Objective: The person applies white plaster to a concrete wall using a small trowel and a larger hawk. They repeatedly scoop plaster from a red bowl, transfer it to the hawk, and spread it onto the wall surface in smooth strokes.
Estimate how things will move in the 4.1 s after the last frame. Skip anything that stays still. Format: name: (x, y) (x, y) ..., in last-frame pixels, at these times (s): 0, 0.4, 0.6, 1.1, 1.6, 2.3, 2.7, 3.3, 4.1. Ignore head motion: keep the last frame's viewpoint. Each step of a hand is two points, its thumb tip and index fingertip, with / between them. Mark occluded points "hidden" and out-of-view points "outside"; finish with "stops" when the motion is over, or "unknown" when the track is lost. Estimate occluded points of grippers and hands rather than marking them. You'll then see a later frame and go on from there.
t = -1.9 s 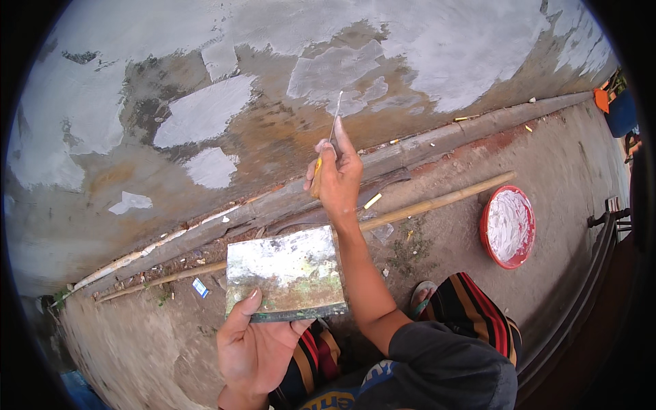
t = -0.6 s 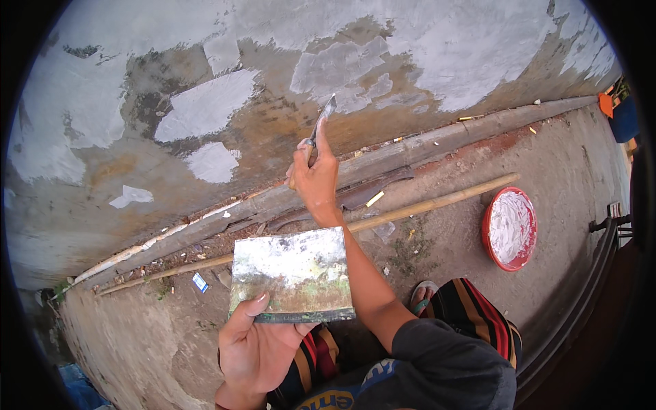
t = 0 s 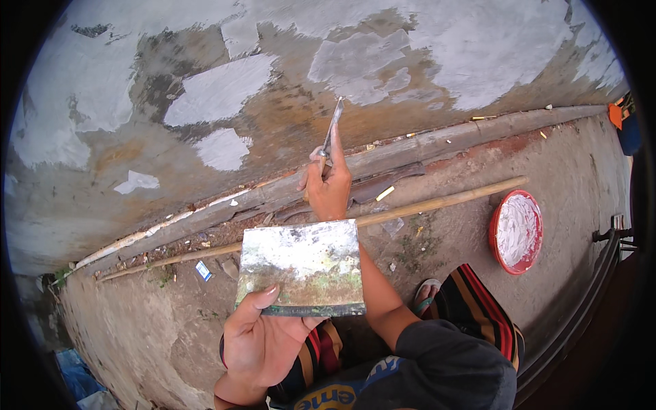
small putty knife with yellow handle: (328, 141) (301, 132) (325, 148) (329, 132) (385, 148) (449, 171) (530, 218) (517, 232) (514, 231)
rectangular metal plate (hawk): (300, 268) (302, 269) (299, 271) (298, 274) (250, 223) (320, 169) (364, 203) (358, 202) (353, 198)
left hand: (265, 292)/(295, 255) (267, 291)/(293, 254) (266, 293)/(291, 257) (262, 299)/(292, 258) (238, 254)/(249, 223) (296, 174)/(307, 160) (340, 202)/(359, 187) (348, 201)/(353, 189) (342, 195)/(349, 190)
right hand: (313, 161)/(336, 125) (284, 149)/(312, 122) (307, 156)/(335, 129) (310, 143)/(331, 117) (293, 233)/(280, 210) (456, 180)/(455, 172) (535, 226)/(535, 218) (521, 238)/(524, 229) (512, 242)/(519, 233)

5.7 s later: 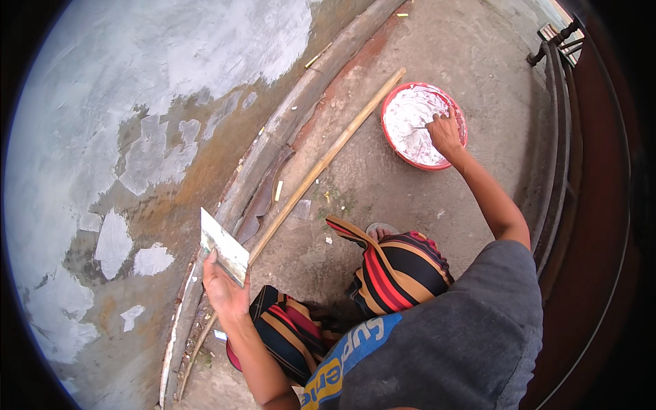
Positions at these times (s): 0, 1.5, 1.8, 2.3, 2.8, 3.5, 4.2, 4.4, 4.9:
small putty knife with yellow handle: (428, 127) (434, 123) (431, 116) (433, 123) (439, 133) (482, 148) (478, 138) (495, 126) (473, 7)
rectangular metal plate (hawk): (224, 247) (220, 251) (221, 252) (220, 253) (240, 221) (262, 203) (438, 106) (432, 91) (421, 90)
red bowl of white plaster: (423, 126) (423, 126) (423, 126) (423, 126) (423, 126) (423, 126) (424, 124) (447, 105) (461, 77)
left hand: (210, 250)/(218, 242) (207, 255)/(213, 240) (209, 256)/(216, 240) (207, 257)/(213, 240) (233, 223)/(233, 215) (226, 192)/(245, 180) (423, 91)/(433, 98) (420, 78)/(429, 85) (413, 81)/(422, 86)
right hand: (434, 128)/(433, 131) (440, 117)/(442, 115) (441, 115)/(440, 118) (437, 125)/(437, 123) (444, 130)/(434, 122) (469, 155)/(471, 159) (464, 147)/(465, 147) (482, 130)/(483, 132) (466, 13)/(466, 20)

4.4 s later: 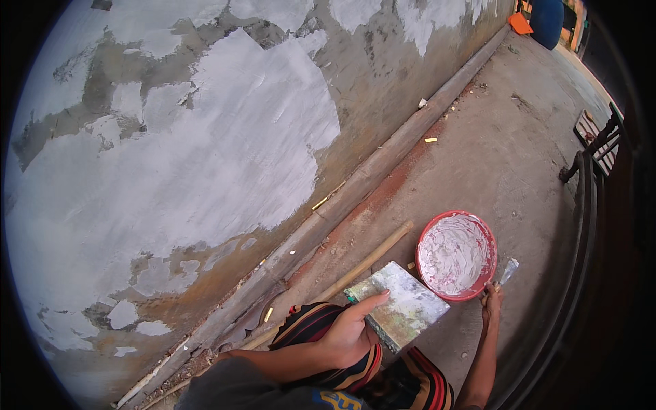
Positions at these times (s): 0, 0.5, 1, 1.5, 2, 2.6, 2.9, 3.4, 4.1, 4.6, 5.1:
small putty knife with yellow handle: (504, 277) (499, 153) (363, 102) (335, 105) (341, 100) (349, 95) (324, 110) (337, 106) (350, 115) (360, 109) (361, 111)
rectangular metal plate (hawk): (397, 305) (396, 289) (221, 272) (195, 305) (201, 305) (209, 303) (216, 296) (213, 303) (208, 307) (204, 306) (207, 302)
red bowl of white plaster: (456, 255) (470, 247) stops
left hand: (385, 294)/(400, 292) (388, 281)/(403, 280) (201, 276)/(215, 258) (180, 308)/(189, 291) (186, 305)/(197, 288) (195, 303)/(204, 286) (199, 298)/(211, 279) (197, 302)/(207, 284) (192, 304)/(203, 287) (189, 303)/(199, 287) (191, 299)/(203, 284)
right hand: (488, 281)/(489, 282) (489, 164)/(489, 171) (360, 121)/(364, 100) (330, 129)/(333, 105) (344, 121)/(341, 102) (350, 118)/(352, 95) (316, 136)/(322, 112) (339, 128)/(338, 107) (357, 135)/(351, 113) (370, 133)/(360, 109) (375, 131)/(362, 105)

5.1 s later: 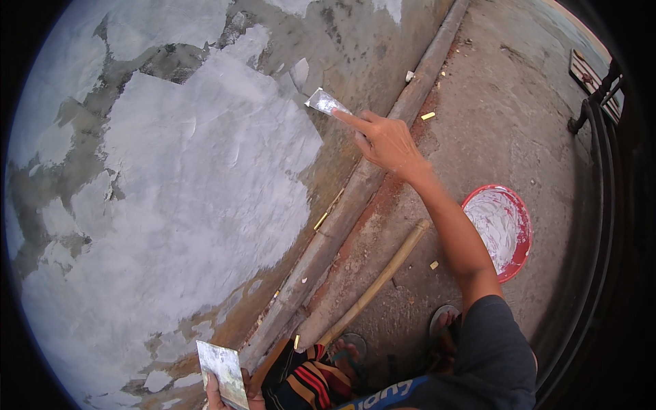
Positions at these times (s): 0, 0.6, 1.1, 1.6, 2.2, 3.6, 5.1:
small putty knife with yellow handle: (337, 111) (337, 80) (336, 74) (342, 90) (347, 91) (331, 62) (338, 52)
rectangular metal plate (hawk): (222, 374) (221, 373) (221, 369) (222, 368) (227, 368) (230, 362) (230, 360)
left hand: (206, 376)/(213, 358) (208, 373)/(217, 357) (206, 372)/(213, 355) (205, 369)/(214, 353) (214, 373)/(216, 353) (218, 368)/(218, 345) (217, 366)/(220, 346)
right hand: (361, 130)/(336, 104) (370, 104)/(340, 82) (366, 100)/(339, 74) (361, 110)/(342, 87) (369, 114)/(348, 90) (355, 87)/(329, 62) (362, 70)/(337, 50)

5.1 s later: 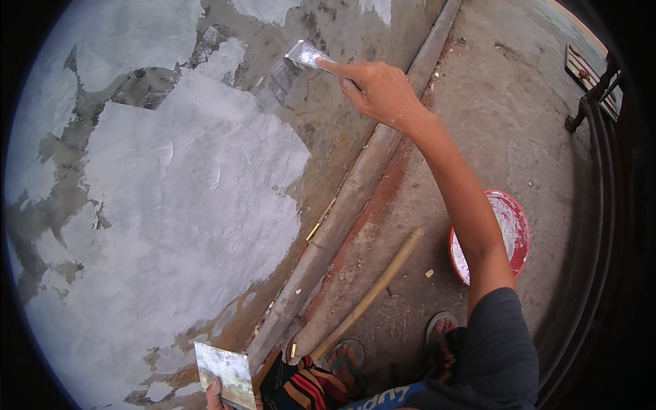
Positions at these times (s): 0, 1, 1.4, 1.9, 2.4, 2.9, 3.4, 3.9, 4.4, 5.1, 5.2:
small putty knife with yellow handle: (320, 61) (321, 59) (342, 57) (317, 93) (306, 91) (275, 93) (307, 48) (302, 55) (269, 89) (270, 111) (270, 132)
left hand: (212, 382)/(215, 362) (211, 382)/(213, 363) (216, 383)/(218, 363) (216, 384)/(216, 362) (213, 387)/(214, 366) (213, 387)/(213, 367) (210, 393)/(209, 373) stops
right hand: (346, 79)/(319, 59) (337, 84)/(321, 56) (361, 82)/(347, 56) (330, 106)/(317, 84) (321, 105)/(308, 82) (274, 121)/(277, 88) (311, 64)/(307, 43) (312, 78)/(303, 54) (269, 124)/(271, 88) (282, 136)/(272, 108) (283, 148)/(272, 118)

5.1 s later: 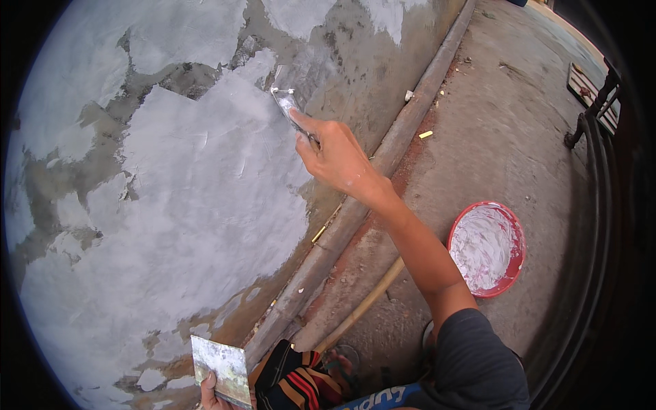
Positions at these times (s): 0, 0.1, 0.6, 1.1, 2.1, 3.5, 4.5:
small putty knife with yellow handle: (293, 115) (292, 134) (292, 92) (275, 134) (297, 91) (265, 157) (481, 272)
rectangular metal plate (hawk): (220, 370) (222, 370) (222, 370) (226, 369) (223, 379) (234, 340) (448, 265)
left hand: (209, 377)/(208, 357) (211, 376)/(211, 358) (210, 378)/(210, 358) (214, 373)/(214, 355) (210, 385)/(210, 365) (223, 348)/(217, 326) (449, 254)/(452, 248)
right hand: (303, 138)/(295, 113) (303, 148)/(294, 121) (296, 126)/(294, 97) (285, 157)/(281, 122) (303, 122)/(297, 95) (301, 171)/(278, 149) (483, 283)/(481, 272)

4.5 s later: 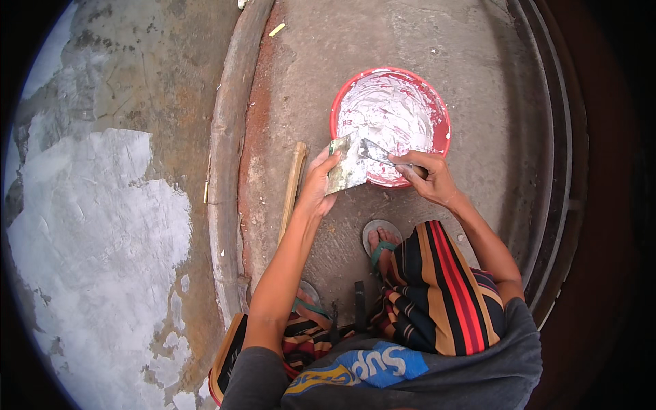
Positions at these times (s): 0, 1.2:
small putty knife with yellow handle: (392, 159) (423, 131)
rectangular metal plate (hawk): (346, 163) (351, 147)
left hand: (340, 151)/(346, 141) (343, 133)/(341, 118)
right hand: (401, 171)/(392, 159) (427, 138)/(427, 146)

